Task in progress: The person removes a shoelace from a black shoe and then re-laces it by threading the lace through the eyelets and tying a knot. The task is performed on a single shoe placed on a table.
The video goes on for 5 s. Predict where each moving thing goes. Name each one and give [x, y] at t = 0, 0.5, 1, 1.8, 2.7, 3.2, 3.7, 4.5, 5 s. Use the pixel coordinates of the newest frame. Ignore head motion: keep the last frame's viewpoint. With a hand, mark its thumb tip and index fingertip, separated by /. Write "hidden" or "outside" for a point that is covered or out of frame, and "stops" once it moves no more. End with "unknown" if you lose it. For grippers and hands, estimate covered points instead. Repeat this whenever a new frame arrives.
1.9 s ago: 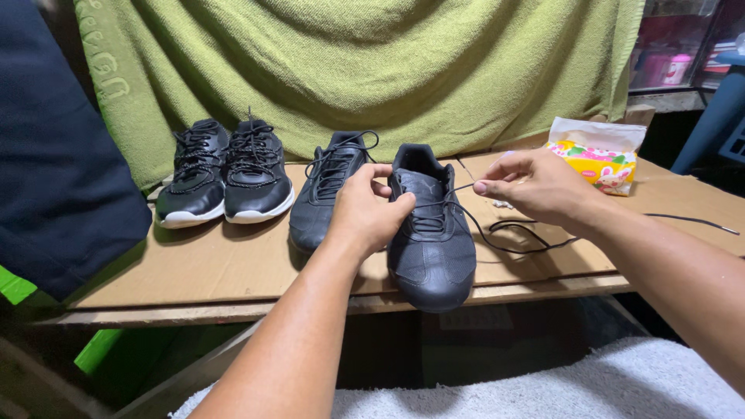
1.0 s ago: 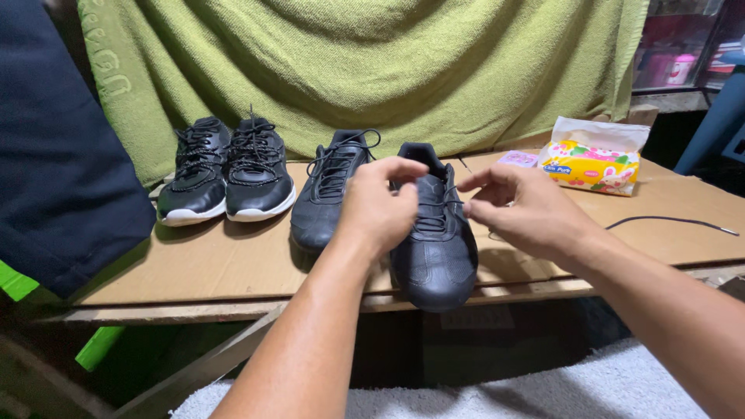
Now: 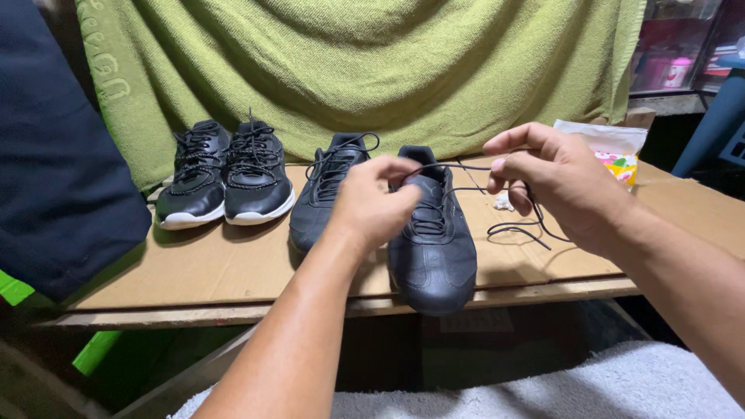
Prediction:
black shoelace: [471, 180] [462, 187] [474, 199] [473, 190] [514, 204] [453, 232] [433, 231] [418, 235] [415, 237]
left hand: [417, 187]/[418, 171] [430, 171]/[430, 171] [456, 183]/[462, 165] [427, 179]/[428, 155] [543, 234]/[545, 250] [395, 176]/[385, 191] [409, 181]/[382, 199] [396, 183]/[391, 199] [399, 184]/[391, 201]
right hand: [499, 164]/[490, 150] [484, 175]/[476, 160] [477, 178]/[474, 170] [497, 161]/[487, 160] [520, 128]/[512, 128] [469, 169]/[465, 172] [438, 186]/[442, 195] [416, 211]/[425, 214] [415, 208]/[426, 215]

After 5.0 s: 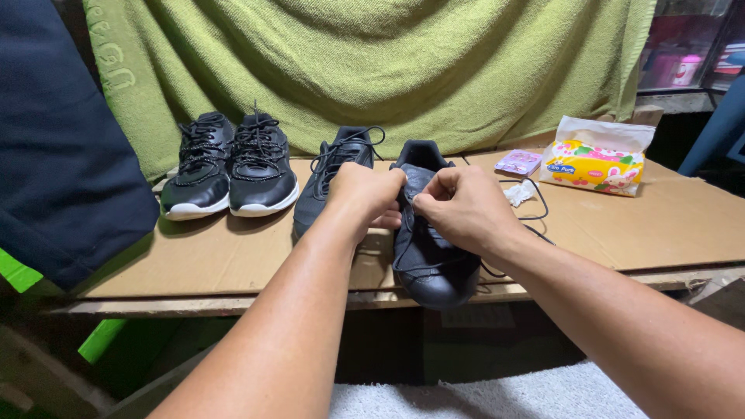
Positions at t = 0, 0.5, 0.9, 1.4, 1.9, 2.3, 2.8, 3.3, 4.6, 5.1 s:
black shoelace: [417, 229] [416, 225] [415, 223] [415, 223] [411, 220] [418, 216] [419, 216] [419, 214] [415, 218] [408, 205]
left hand: [402, 177]/[394, 193] [396, 172]/[396, 192] [394, 174]/[394, 194] [397, 177]/[395, 195] [390, 182]/[394, 197] [399, 193]/[403, 197] [400, 164]/[405, 160] [383, 162]/[375, 184] [411, 175]/[391, 187] [354, 122]/[349, 138]
right hand: [417, 200]/[428, 208] [411, 204]/[418, 204] [414, 200]/[422, 205] [417, 203]/[420, 208] [412, 195]/[415, 200] [413, 172]/[418, 180] [424, 139]/[421, 147] [452, 169]/[449, 176] [434, 206]/[426, 205] [435, 207]/[427, 205]

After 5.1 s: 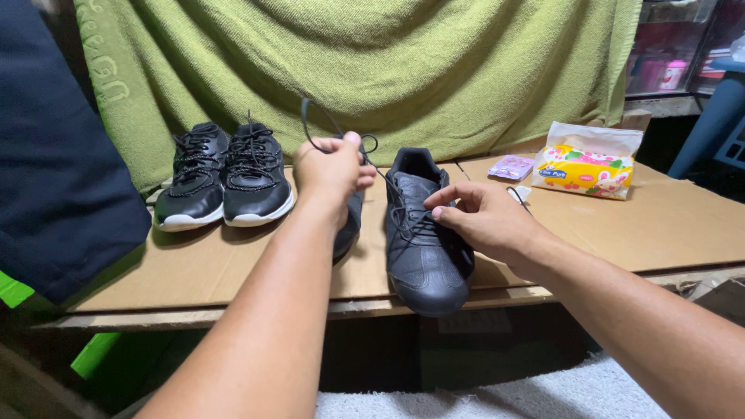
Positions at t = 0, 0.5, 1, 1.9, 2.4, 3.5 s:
black shoelace: [407, 213] [412, 214] [414, 216] [418, 209] [416, 209] [420, 195]
left hand: [353, 131]/[348, 147] [387, 166]/[371, 182] [399, 179]/[388, 191] [374, 154]/[370, 181] [391, 176]/[387, 190] [385, 136]/[385, 161]
right hand: [434, 215]/[426, 212] [451, 204]/[448, 200] [435, 200]/[454, 209] [447, 202]/[452, 215] [431, 196]/[460, 212] [434, 184]/[425, 184]

